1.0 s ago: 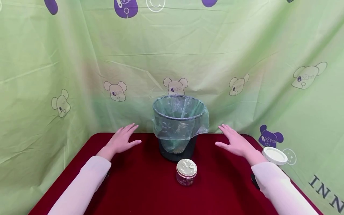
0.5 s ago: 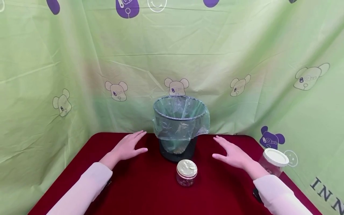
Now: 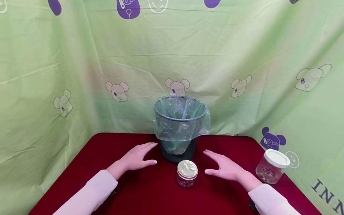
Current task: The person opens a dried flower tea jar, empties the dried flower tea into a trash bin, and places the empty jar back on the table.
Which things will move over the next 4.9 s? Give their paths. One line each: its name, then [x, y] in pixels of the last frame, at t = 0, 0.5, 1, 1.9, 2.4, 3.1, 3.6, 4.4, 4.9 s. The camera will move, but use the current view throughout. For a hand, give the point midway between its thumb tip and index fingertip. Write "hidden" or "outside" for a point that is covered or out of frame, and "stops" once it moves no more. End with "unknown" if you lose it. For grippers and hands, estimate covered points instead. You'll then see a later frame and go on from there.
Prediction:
small clear plastic jar: [187, 180] [187, 180] [187, 180] [187, 180] [186, 180] [184, 172] [184, 170] [182, 168] [181, 168]
round gold metal lid: [187, 169] [187, 169] [187, 169] [187, 169] [186, 169] [184, 160] [184, 157] [182, 155] [181, 155]
left hand: [159, 154] [171, 163] [180, 171] [187, 171] [188, 172] [186, 163] [185, 160] [185, 158] [185, 157]
right hand: [209, 163] [203, 171] [198, 175] [194, 175] [194, 174] [190, 167] [190, 164] [188, 162] [186, 162]

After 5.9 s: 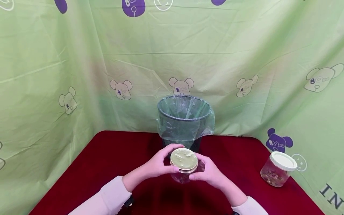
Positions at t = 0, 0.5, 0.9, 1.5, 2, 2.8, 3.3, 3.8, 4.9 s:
small clear plastic jar: [183, 173] [184, 172] [183, 167] [183, 166] [183, 170] [182, 172] [183, 166] [182, 164] [182, 171]
round gold metal lid: [184, 159] [184, 158] [183, 154] [183, 153] [182, 157] [182, 158] [182, 153] [181, 150] [182, 157]
right hand: [190, 166] [190, 166] [188, 162] [188, 160] [189, 165] [188, 166] [188, 160] [186, 157] [188, 166]

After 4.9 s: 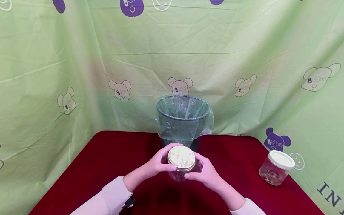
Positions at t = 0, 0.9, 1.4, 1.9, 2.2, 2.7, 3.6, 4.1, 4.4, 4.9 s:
small clear plastic jar: [181, 171] [182, 163] [182, 163] [183, 165] [181, 170] [182, 170] [181, 165] [182, 164] [180, 168] [180, 171]
right hand: [187, 165] [186, 158] [186, 157] [187, 159] [187, 165] [187, 165] [183, 159] [187, 158] [186, 162] [185, 165]

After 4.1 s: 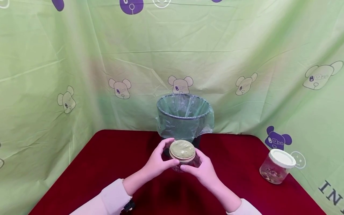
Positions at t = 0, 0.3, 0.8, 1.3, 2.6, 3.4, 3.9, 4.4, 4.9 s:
small clear plastic jar: [182, 163] [181, 167] [180, 170] [180, 169] [181, 164] [190, 158] [196, 154] [199, 154] [199, 154]
round gold metal lid: [182, 150] [181, 153] [180, 155] [180, 155] [180, 149] [170, 145] [168, 148] [170, 155] [170, 162]
left hand: [180, 151] [180, 151] [183, 155] [184, 155] [184, 150] [174, 145] [171, 147] [173, 154] [173, 163]
right hand: [187, 157] [186, 161] [185, 164] [185, 163] [185, 161] [195, 158] [202, 155] [205, 154] [205, 154]

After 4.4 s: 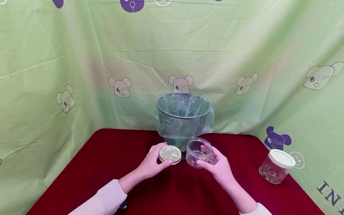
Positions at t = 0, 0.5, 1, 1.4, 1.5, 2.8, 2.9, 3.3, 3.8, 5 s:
small clear plastic jar: [199, 153] [199, 154] [199, 154] [199, 154] [199, 154] [207, 150] [209, 150] [215, 144] [225, 133] [227, 102]
round gold metal lid: [170, 155] [170, 162] [169, 166] [168, 168] [168, 169] [167, 173] stops
left hand: [173, 154] [173, 162] [172, 166] [171, 169] [172, 169] [168, 167] [167, 163] [165, 143] [161, 122] [165, 103]
right hand: [205, 154] [205, 155] [205, 155] [205, 155] [205, 155] [213, 151] [215, 150] [222, 145] [231, 133] [232, 101]

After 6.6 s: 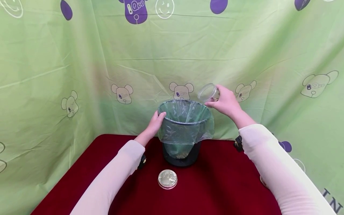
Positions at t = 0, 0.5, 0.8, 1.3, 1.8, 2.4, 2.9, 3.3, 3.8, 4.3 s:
small clear plastic jar: [209, 94] [203, 99] [203, 100] [201, 101] [201, 101] [200, 102] [200, 103] [200, 104] stops
right hand: [213, 96] [208, 100] [208, 101] [208, 101] [208, 101] [207, 102] [206, 102] [206, 102] [206, 100] [204, 98]

